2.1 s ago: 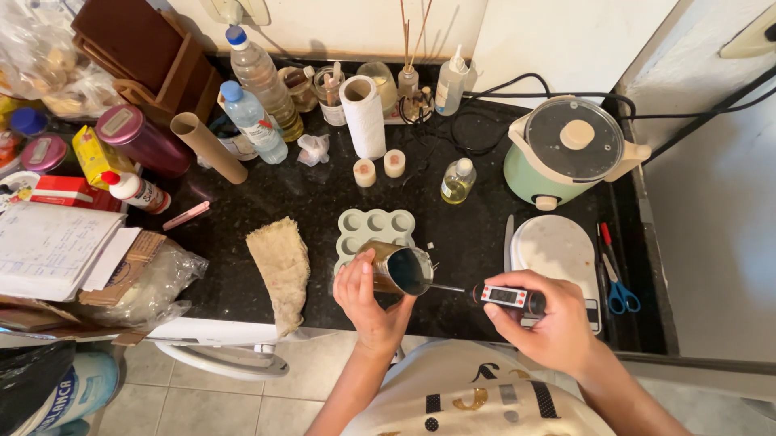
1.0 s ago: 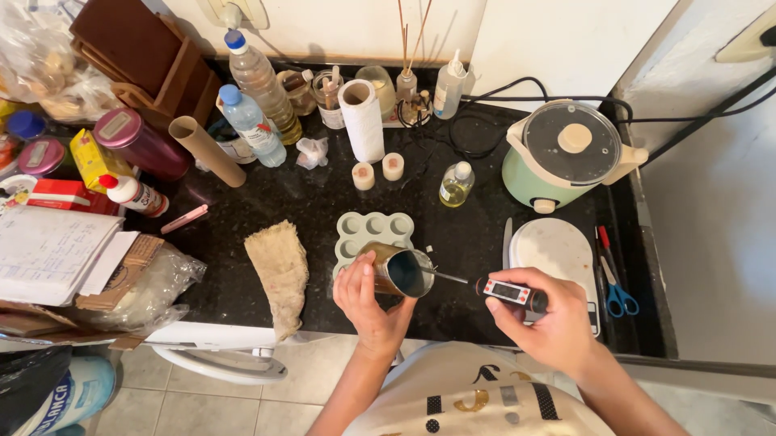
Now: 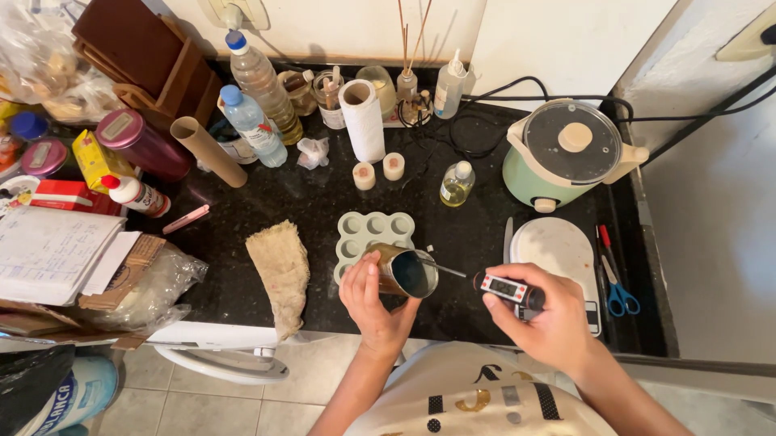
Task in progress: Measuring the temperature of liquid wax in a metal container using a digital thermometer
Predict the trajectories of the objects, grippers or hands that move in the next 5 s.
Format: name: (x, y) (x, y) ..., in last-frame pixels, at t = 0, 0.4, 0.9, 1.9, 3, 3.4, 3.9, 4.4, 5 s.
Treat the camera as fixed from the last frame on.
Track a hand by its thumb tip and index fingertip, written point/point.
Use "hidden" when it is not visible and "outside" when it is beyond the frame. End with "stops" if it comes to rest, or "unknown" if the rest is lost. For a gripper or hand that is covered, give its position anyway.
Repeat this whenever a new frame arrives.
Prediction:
digital probe thermometer: (502, 288) (501, 292) (500, 297) (506, 305) (509, 301) (508, 303) stops
right hand: (489, 296)/(489, 277) (487, 299)/(489, 279) (485, 305)/(485, 286) (491, 312)/(492, 294) stops

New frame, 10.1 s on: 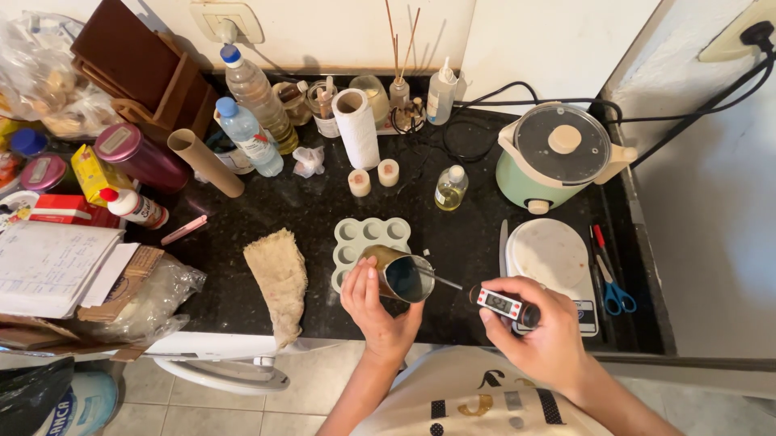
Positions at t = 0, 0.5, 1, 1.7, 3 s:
metal wax pouring pitcher: (398, 275) (400, 276) (398, 275) (399, 274) (452, 280)
digital probe thermometer: (498, 304) (498, 313) (499, 306) (498, 308) (559, 321)
left hand: (417, 282)/(371, 270) (418, 283)/(374, 272) (417, 284)/(374, 271) (418, 281)/(373, 269) (467, 287)/(426, 273)
right hand: (484, 310)/(486, 289) (483, 320)/(484, 300) (485, 312)/(487, 291) (483, 318)/(483, 296) (544, 324)/(547, 306)

